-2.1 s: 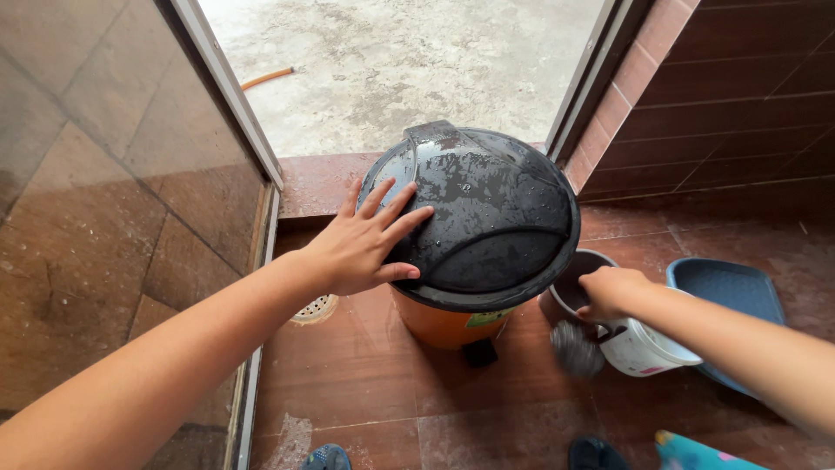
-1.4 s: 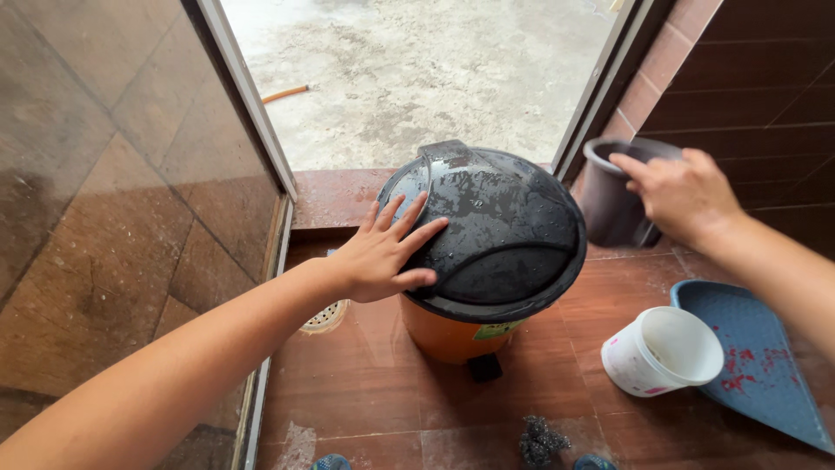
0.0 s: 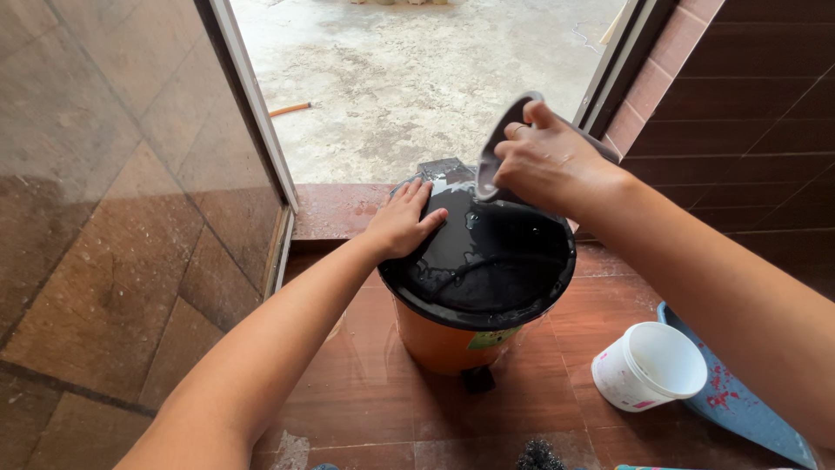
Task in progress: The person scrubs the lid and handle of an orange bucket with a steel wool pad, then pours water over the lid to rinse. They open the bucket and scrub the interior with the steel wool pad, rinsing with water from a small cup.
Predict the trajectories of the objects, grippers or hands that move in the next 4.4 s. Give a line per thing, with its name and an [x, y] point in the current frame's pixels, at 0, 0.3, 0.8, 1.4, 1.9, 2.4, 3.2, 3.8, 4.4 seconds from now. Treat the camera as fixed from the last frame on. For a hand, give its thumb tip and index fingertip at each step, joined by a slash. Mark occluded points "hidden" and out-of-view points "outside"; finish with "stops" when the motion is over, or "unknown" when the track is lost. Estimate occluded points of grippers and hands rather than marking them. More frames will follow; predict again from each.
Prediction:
grey plastic mug: [528, 154] [498, 168] [529, 166] [520, 198] [536, 183] [528, 168] [531, 190] [574, 174] [717, 187]
left hand: [444, 213]/[425, 181] [453, 208]/[424, 183] [494, 267]/[478, 215] [468, 240]/[448, 194] [470, 240]/[447, 194] [472, 239]/[448, 194] [470, 238]/[447, 193] [472, 222]/[458, 178] [556, 194]/[550, 148]
right hand: [517, 183]/[522, 197] [506, 200]/[516, 216] [541, 204]/[530, 216] [508, 197]/[481, 193] [523, 160]/[523, 105] [514, 144]/[497, 101] [530, 194]/[496, 163] [576, 158]/[568, 102] [762, 165]/[789, 85]

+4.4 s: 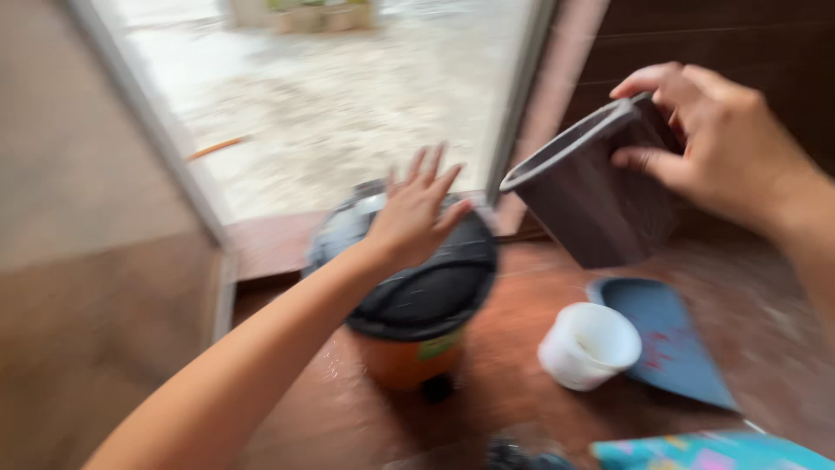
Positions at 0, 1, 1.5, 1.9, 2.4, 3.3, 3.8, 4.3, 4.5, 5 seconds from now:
orange pedal bucket with black lid and handle: [407, 298] [407, 298] [407, 298] [407, 298] [407, 298] [408, 285] [414, 290] [421, 282] [420, 277] [421, 272]
grey plastic mug: [594, 183] outside outside outside [813, 232] [556, 198] [531, 258] [525, 271] [529, 274] [507, 285]
left hand: [469, 205]/[460, 163] outside outside outside [473, 260]/[470, 199] [418, 271]/[450, 206] [400, 295]/[421, 233] [369, 314]/[368, 249] [326, 269]/[300, 236] [342, 245]/[331, 249]
right hand: [621, 160]/[627, 92] outside outside outside outside [582, 201]/[587, 188] [535, 269]/[546, 260] [519, 297]/[530, 290] [519, 306]/[531, 295] [507, 196]/[470, 213]

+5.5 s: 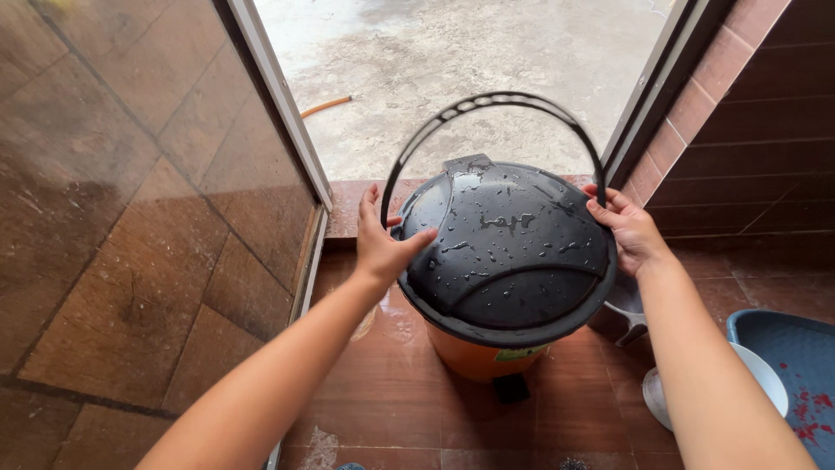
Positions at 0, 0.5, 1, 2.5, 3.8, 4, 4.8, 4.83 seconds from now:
orange pedal bucket with black lid and handle: [502, 272] [508, 275] [502, 288] [484, 252] [447, 264] [468, 257] [447, 258] [447, 259]
left hand: [431, 228]/[377, 189] [427, 202]/[428, 189] [444, 326]/[525, 246] [425, 110]/[436, 64] [400, 313]/[370, 282] [415, 350]/[398, 302] [452, 357]/[456, 332] [455, 358]/[456, 328]
right hand: [593, 201]/[587, 191] [621, 196]/[622, 184] [613, 331]/[621, 304] [586, 178]/[607, 140] [532, 262]/[542, 265] [551, 207]/[569, 208] [516, 208]/[516, 195] [516, 206]/[517, 194]

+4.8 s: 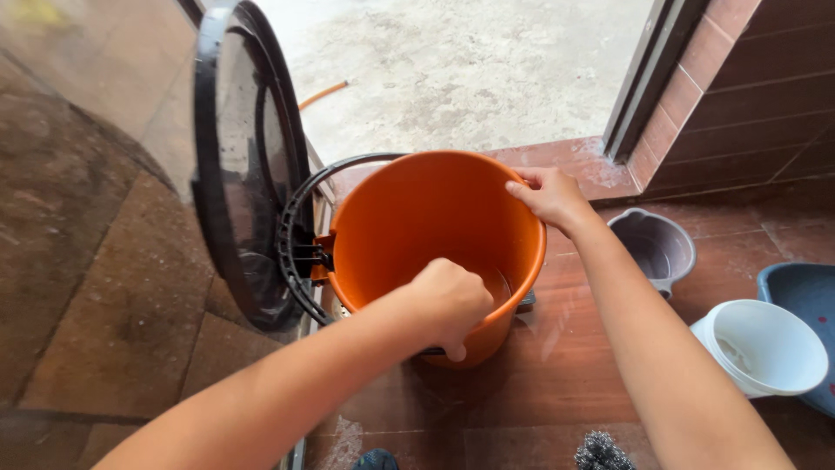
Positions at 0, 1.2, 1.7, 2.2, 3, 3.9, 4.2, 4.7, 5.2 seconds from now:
grey plastic mug: [650, 253] [593, 115] [623, 213] [632, 290] [634, 301] stops
steel wool pad: [601, 453] [601, 453] [601, 453] [601, 453] [605, 295] [466, 225] [432, 276] [426, 271] [489, 299]
left hand: [456, 361]/[455, 328] [488, 253]/[471, 199] [491, 275]/[483, 231] [484, 275]/[478, 231] [475, 272]/[464, 205] [420, 233]/[412, 181] [417, 254]/[412, 210] [421, 305]/[431, 278] [461, 327]/[485, 301]
right hand: [512, 187]/[512, 173] [608, 161]/[594, 172] [620, 221]/[625, 202] [621, 318]/[624, 299] [606, 303]/[620, 265] [479, 237]/[447, 203] [455, 220]/[434, 194] [468, 211]/[441, 168] [469, 211]/[448, 165]

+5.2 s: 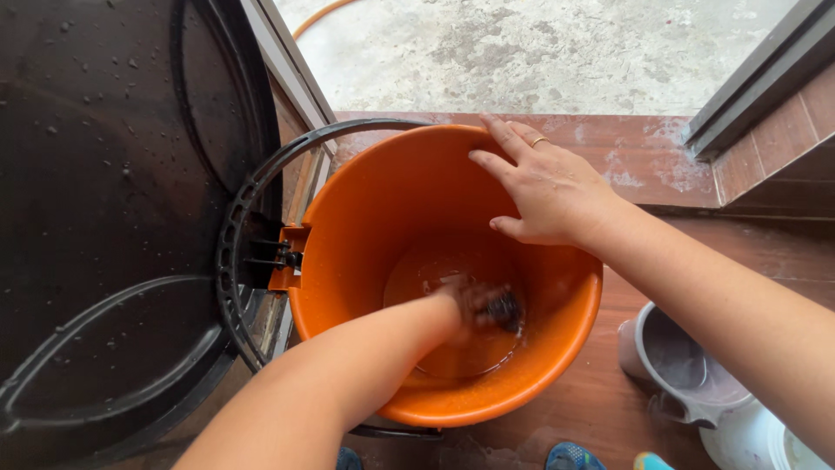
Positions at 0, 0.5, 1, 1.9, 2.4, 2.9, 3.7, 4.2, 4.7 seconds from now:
steel wool pad: [502, 309] [479, 267] [473, 259] [492, 276] [483, 274] [509, 306] [457, 338] [423, 358] [462, 278]
left hand: [463, 337]/[497, 309] [461, 320]/[489, 285] [466, 316]/[481, 264] [465, 319]/[502, 288] [464, 325]/[481, 282] [486, 342]/[501, 304] [458, 333]/[467, 306] [456, 356]/[464, 345] [438, 327]/[445, 319]
right hand: [497, 225]/[477, 152] [499, 234]/[480, 165] [499, 231]/[479, 153] [499, 227]/[481, 146] [477, 225]/[459, 139] [478, 218]/[457, 135] [480, 220]/[463, 141] [475, 213]/[458, 137] [475, 211]/[459, 137]

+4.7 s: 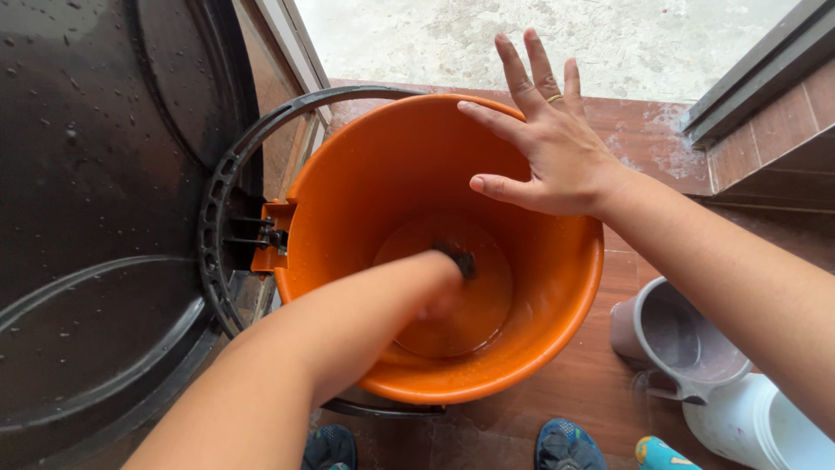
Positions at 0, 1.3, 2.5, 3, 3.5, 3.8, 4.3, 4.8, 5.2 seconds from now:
orange pedal bucket with black lid and handle: [440, 249] [453, 248] [464, 242] [465, 245] [466, 245] [465, 246] [436, 245] [429, 242] [429, 237]
steel wool pad: [457, 261] [486, 294] [498, 318] [485, 332] [491, 331] [480, 302] [746, 121] [681, 320] [658, 321]
left hand: [431, 310]/[438, 302] [409, 331]/[391, 286] [396, 322]/[386, 290] [390, 318]/[388, 281] [389, 317]/[385, 282] [391, 318]/[389, 276] [387, 314]/[385, 267] [384, 312]/[385, 280] [388, 310]/[388, 279]
right hand: [477, 188]/[462, 108] [480, 275]/[464, 251] [504, 333]/[490, 302] [491, 337]/[485, 323] [491, 353]/[476, 333] [475, 327]/[459, 301] [799, 98]/[768, 80] [708, 343]/[684, 312] [655, 310]/[658, 317]

